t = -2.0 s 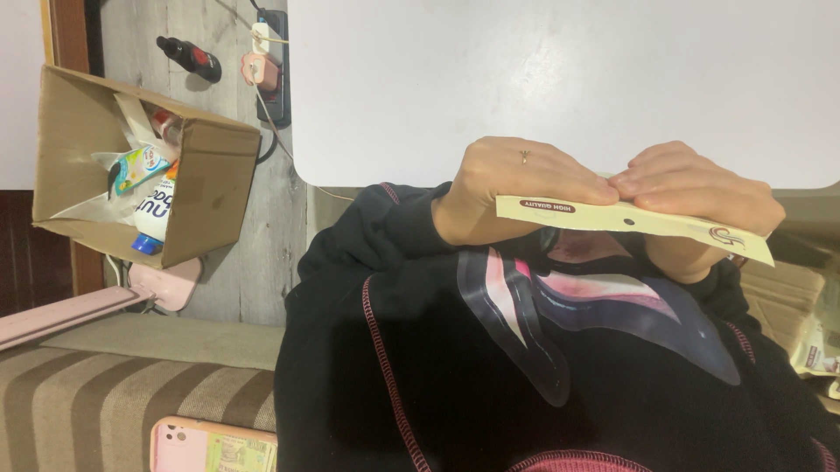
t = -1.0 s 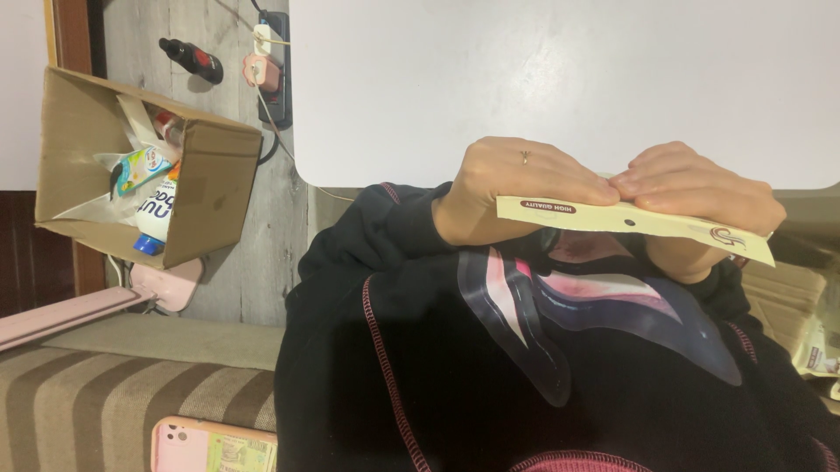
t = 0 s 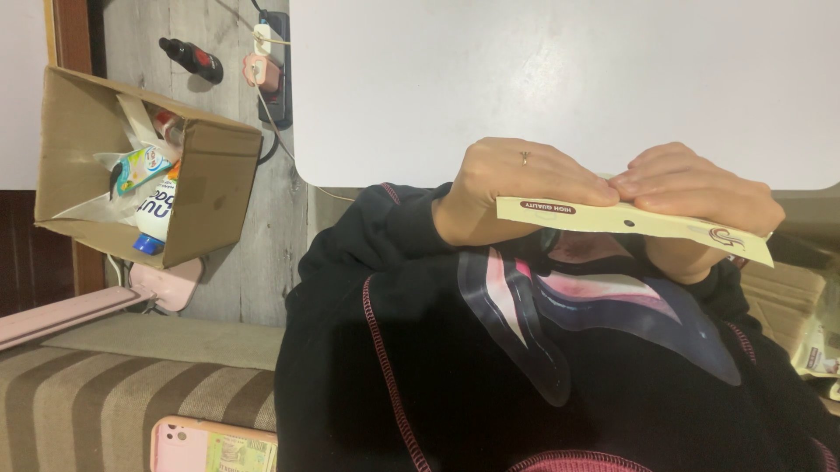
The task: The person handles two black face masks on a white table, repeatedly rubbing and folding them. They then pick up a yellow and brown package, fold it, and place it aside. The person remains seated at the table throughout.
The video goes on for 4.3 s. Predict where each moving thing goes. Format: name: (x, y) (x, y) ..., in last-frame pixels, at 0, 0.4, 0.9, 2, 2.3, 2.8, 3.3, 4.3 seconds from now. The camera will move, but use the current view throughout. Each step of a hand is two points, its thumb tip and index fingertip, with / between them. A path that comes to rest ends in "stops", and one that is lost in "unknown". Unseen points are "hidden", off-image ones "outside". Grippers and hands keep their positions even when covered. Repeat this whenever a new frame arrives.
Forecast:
yellow and brown face mask package: (630, 219) (630, 219) (628, 219) (628, 218) (627, 218) (622, 208) (596, 137) (579, 73)
left hand: (587, 219)/(605, 197) (587, 217)/(605, 197) (589, 219)/(605, 197) (587, 217)/(604, 197) (586, 216)/(603, 198) (583, 202)/(596, 180) (541, 96)/(573, 108) (524, 78)/(530, 48)
right hand: (664, 217)/(634, 202) (659, 214)/(635, 202) (696, 223)/(638, 204) (703, 225)/(639, 206) (664, 213)/(634, 201) (691, 207)/(637, 187) (710, 92)/(669, 92) (589, 110)/(596, 86)

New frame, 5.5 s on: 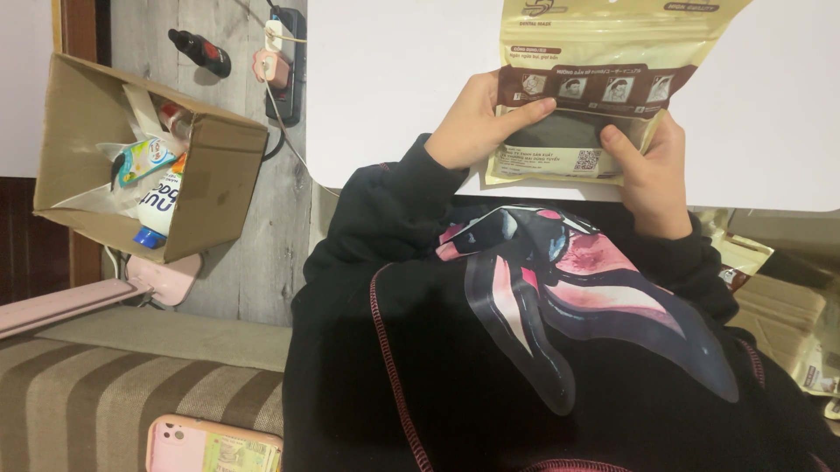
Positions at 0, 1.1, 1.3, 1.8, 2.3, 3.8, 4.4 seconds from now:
yellow and brown face mask package: (593, 92) (593, 92) (593, 91) (594, 90) (617, 80) (623, 80) (635, 79)
left hand: (552, 104)/(558, 82) (550, 104)/(556, 78) (551, 104)/(555, 79) (550, 103)/(556, 80) (541, 80)/(512, 8) (646, 395)/(649, 422) (656, 403)/(629, 402)
right hand: (606, 126)/(611, 101) (604, 125)/(609, 102) (604, 125)/(609, 102) (604, 126)/(608, 101) (631, 116)/(636, 84) (637, 118)/(643, 84) (652, 119)/(653, 84)

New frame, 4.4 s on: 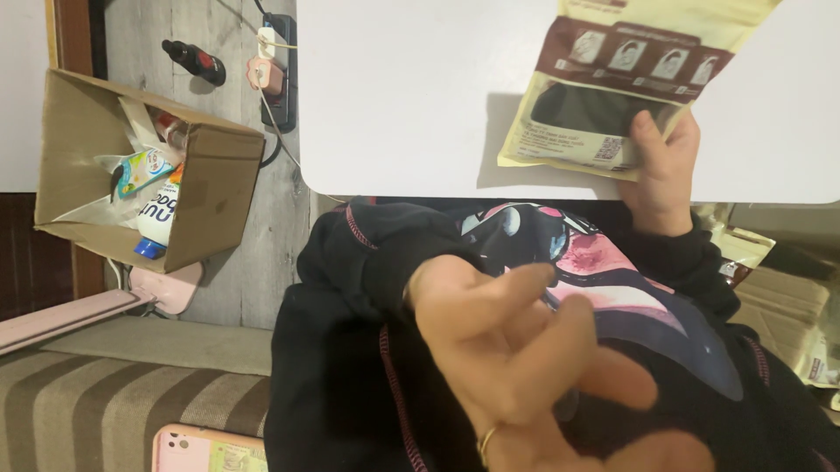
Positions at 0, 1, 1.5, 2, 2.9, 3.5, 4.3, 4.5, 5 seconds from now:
left hand: (639, 402)/(608, 403) (557, 70)/(582, 22) (527, 84)/(529, 46) (522, 91)/(521, 49) (522, 102)/(518, 56) stops
right hand: (640, 113)/(640, 77) outside unknown

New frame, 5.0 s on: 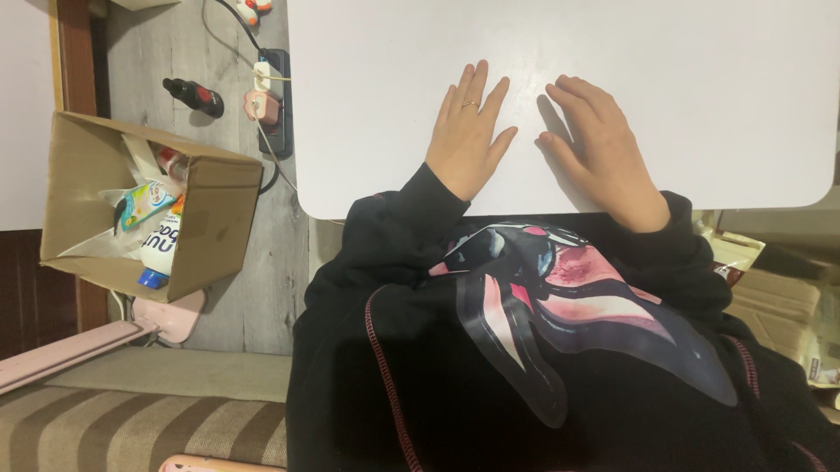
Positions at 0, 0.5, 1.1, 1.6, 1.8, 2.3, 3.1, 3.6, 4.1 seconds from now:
left hand: (513, 126)/(505, 81) (513, 126)/(505, 81) (513, 125)/(506, 80) (516, 126)/(506, 81) (520, 126)/(506, 80) (540, 144)/(506, 80) stops

